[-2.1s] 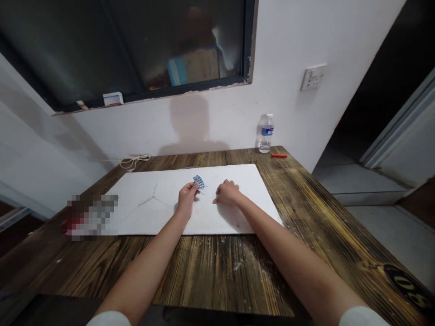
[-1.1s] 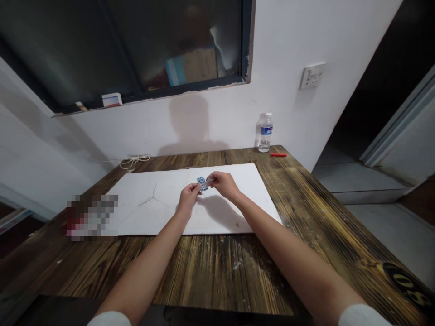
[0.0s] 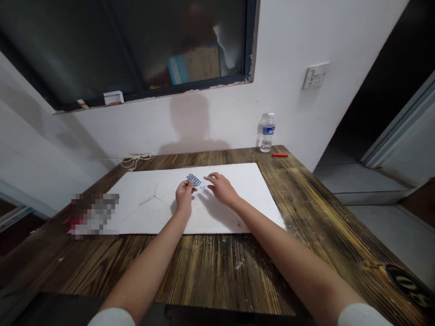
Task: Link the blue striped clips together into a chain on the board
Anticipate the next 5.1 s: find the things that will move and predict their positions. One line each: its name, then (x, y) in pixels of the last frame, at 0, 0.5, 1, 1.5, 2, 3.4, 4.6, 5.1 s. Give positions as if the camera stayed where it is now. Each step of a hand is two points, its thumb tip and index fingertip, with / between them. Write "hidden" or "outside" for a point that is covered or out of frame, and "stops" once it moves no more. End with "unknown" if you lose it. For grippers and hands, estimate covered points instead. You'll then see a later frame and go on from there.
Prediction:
bunch of blue striped clips: (194, 180) (193, 180) (193, 181) (193, 181) (193, 181) (209, 188) (195, 182) (204, 184)
left hand: (193, 180)/(192, 183) (192, 180)/(191, 184) (192, 181)/(191, 184) (193, 181)/(192, 185) (193, 181)/(192, 184) (210, 188)/(206, 191) (196, 182)/(194, 185) (204, 184)/(203, 184)
right hand: (209, 185)/(203, 178) (204, 198)/(202, 189) (208, 197)/(207, 194) (208, 198)/(209, 197) (209, 197)/(209, 198) (212, 183)/(213, 186) (207, 194)/(206, 187) (207, 189)/(203, 180)

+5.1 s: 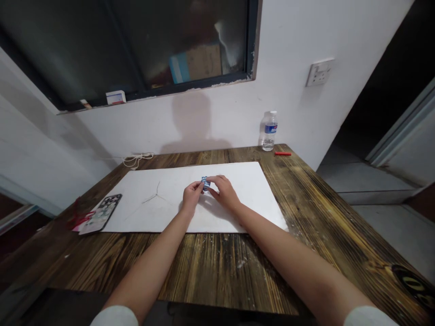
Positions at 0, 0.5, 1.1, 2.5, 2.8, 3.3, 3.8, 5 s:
bunch of blue striped clips: (205, 183) (207, 185) (194, 180) (195, 180) (195, 181) (198, 182) (208, 185) (193, 180)
left hand: (205, 183)/(205, 183) (208, 185)/(207, 186) (194, 180)/(194, 184) (196, 180)/(194, 184) (196, 180)/(195, 184) (199, 181)/(198, 184) (208, 185)/(206, 187) (194, 180)/(194, 184)
right hand: (208, 188)/(204, 179) (210, 187)/(204, 178) (206, 201)/(204, 188) (209, 198)/(206, 195) (210, 197)/(209, 196) (209, 190)/(210, 190) (212, 187)/(210, 181) (210, 198)/(205, 195)

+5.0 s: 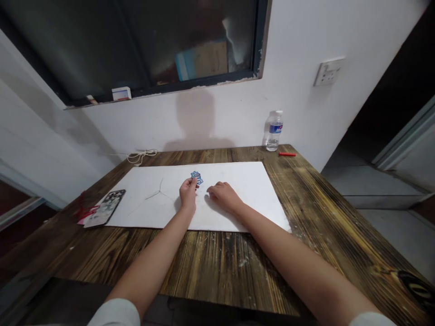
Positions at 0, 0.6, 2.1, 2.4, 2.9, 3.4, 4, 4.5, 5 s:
bunch of blue striped clips: (196, 177) (197, 177) (198, 179) (201, 179) (211, 183) (212, 183) (215, 184) (221, 180) (220, 181)
left hand: (197, 177)/(197, 181) (198, 178)/(197, 181) (198, 178)/(197, 182) (202, 179)/(201, 182) (212, 184)/(210, 187) (212, 184)/(210, 187) (211, 183)/(213, 187) (209, 192)/(211, 188) (207, 194)/(212, 196)
right hand: (212, 196)/(208, 193) (210, 198)/(207, 195) (214, 195)/(208, 192) (218, 188)/(210, 183) (214, 184)/(217, 176) (213, 184)/(216, 185) (211, 185)/(219, 187) (217, 178)/(224, 183) (216, 180)/(224, 184)

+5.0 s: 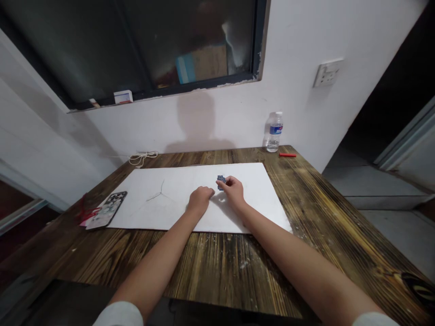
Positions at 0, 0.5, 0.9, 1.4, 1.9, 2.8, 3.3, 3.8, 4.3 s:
left hand: (209, 195)/(213, 197) (207, 194)/(207, 197) (205, 196)/(208, 198) (206, 195)/(208, 196) (202, 189)/(205, 186) (210, 185)/(206, 188) (213, 187)/(209, 189) (215, 189)/(212, 191) (214, 190)/(214, 189)

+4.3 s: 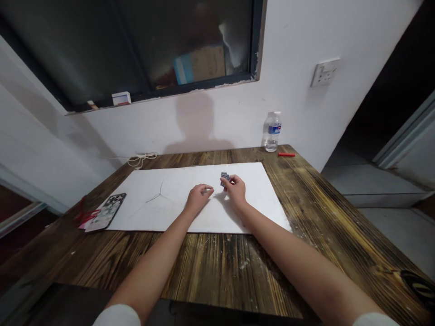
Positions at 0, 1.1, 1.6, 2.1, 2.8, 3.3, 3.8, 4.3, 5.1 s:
bunch of blue striped clips: (225, 178) (236, 173) (236, 173) (237, 173) (232, 174) (231, 173) (225, 175) (220, 178) (223, 179)
left hand: (213, 191)/(213, 189) (219, 179)/(220, 172) (221, 181)/(220, 183) unknown
right hand: (221, 178)/(226, 182) (234, 171)/(237, 176) (233, 172)/(237, 177) (234, 172)/(236, 177) (228, 174)/(233, 178) (228, 175)/(231, 177) (223, 177)/(225, 179) (219, 180)/(221, 180) (224, 183)/(225, 182)

